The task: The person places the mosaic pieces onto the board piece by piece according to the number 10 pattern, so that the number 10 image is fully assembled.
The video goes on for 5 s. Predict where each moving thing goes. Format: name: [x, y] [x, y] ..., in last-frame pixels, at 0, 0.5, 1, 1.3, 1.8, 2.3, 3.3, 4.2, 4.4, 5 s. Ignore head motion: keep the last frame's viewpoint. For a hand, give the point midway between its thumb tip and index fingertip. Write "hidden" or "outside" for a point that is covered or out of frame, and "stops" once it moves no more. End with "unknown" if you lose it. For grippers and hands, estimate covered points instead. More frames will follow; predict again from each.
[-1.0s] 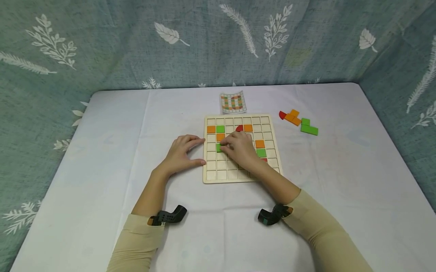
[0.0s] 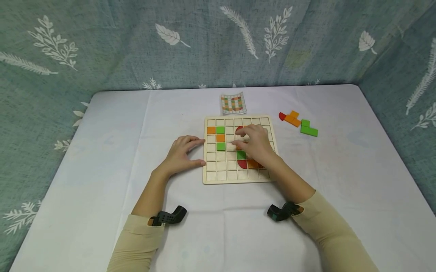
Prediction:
green square tile: [313, 132] [313, 132] [313, 132] [313, 132] [313, 133] [309, 135] [261, 134] [219, 164] stops
right hand: [226, 139] [253, 132] [281, 127] [297, 127] [305, 133] [299, 134] [252, 135] [210, 165] [211, 165] [226, 159]

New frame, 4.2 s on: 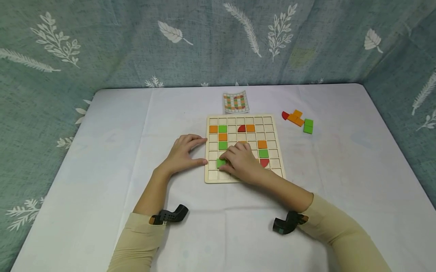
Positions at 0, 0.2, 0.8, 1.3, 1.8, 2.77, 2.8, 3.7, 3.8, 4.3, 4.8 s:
green square tile: [308, 129] [308, 129] [308, 129] [308, 129] [304, 131] [298, 134] [297, 134] [255, 131] [251, 132] [241, 135] [242, 136]
right hand: [212, 164] [213, 165] [228, 158] [252, 148] [280, 135] [290, 135] [288, 135] [247, 132] [243, 133] [232, 135] [237, 135]

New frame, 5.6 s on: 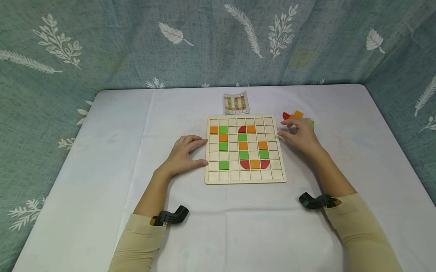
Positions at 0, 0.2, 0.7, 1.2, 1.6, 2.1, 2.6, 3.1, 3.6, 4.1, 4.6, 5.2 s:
green square tile: [312, 123] [311, 123] [309, 123] [309, 131] [299, 133] [284, 131] [266, 132] [262, 137] stops
orange square tile: [301, 123] [301, 123] [301, 123] [301, 123] [301, 123] [301, 123] [301, 123] [301, 123] [301, 123] [301, 123] [297, 127] [285, 132]
right hand: [272, 128] [283, 127] [302, 123] [302, 130] [291, 133] [276, 133] [258, 133] [254, 136] [267, 130] [289, 122] [290, 127] [276, 133]

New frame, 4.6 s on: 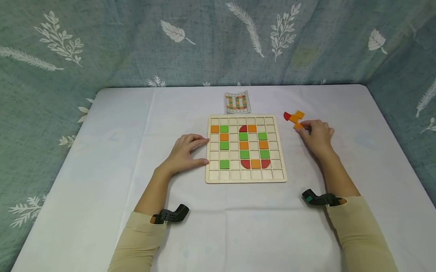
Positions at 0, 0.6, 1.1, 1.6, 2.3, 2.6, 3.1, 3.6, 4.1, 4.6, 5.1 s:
orange square tile: [298, 127] [286, 132] [263, 142] [240, 150] [224, 155] stops
red quarter-circle tile: [287, 116] [287, 116] [287, 116] [287, 116] [287, 116] [287, 116] [287, 116] [287, 116] [287, 116] [287, 115] [289, 125]
right hand: [291, 127] [277, 133] [255, 143] [231, 151] [216, 155] [220, 152] [218, 154] [235, 144] [257, 131] [278, 116] [282, 125]

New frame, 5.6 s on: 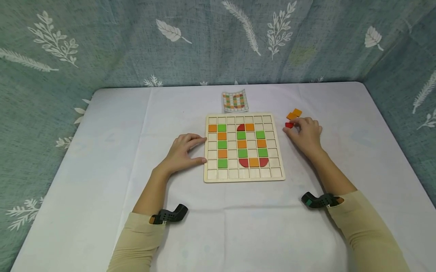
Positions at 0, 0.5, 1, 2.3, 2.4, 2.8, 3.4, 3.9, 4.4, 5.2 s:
red quarter-circle tile: [289, 125] [287, 124] [280, 124] [259, 127] stops
orange square tile: [292, 116] [292, 116] [292, 116] [292, 116] [292, 116] [292, 116] [292, 117] [291, 126] [274, 132] [229, 157]
right hand: [280, 125] [276, 123] [271, 124] [254, 124] [257, 123] [275, 117] [282, 118] [280, 126] [263, 133] [219, 158]

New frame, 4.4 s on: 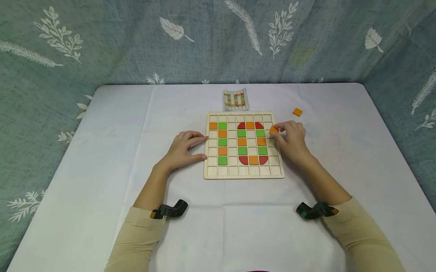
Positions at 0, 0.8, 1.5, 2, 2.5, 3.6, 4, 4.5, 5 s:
orange square tile: [275, 130] [229, 154] [211, 162] stops
orange square tile: [298, 112] [298, 112] [298, 112] [298, 112] [298, 112] [297, 112] [296, 112] [290, 117] [270, 121]
right hand: [264, 131] [219, 155] [201, 161] [205, 161] [226, 144] [285, 110] [290, 113] [283, 118] [263, 124]

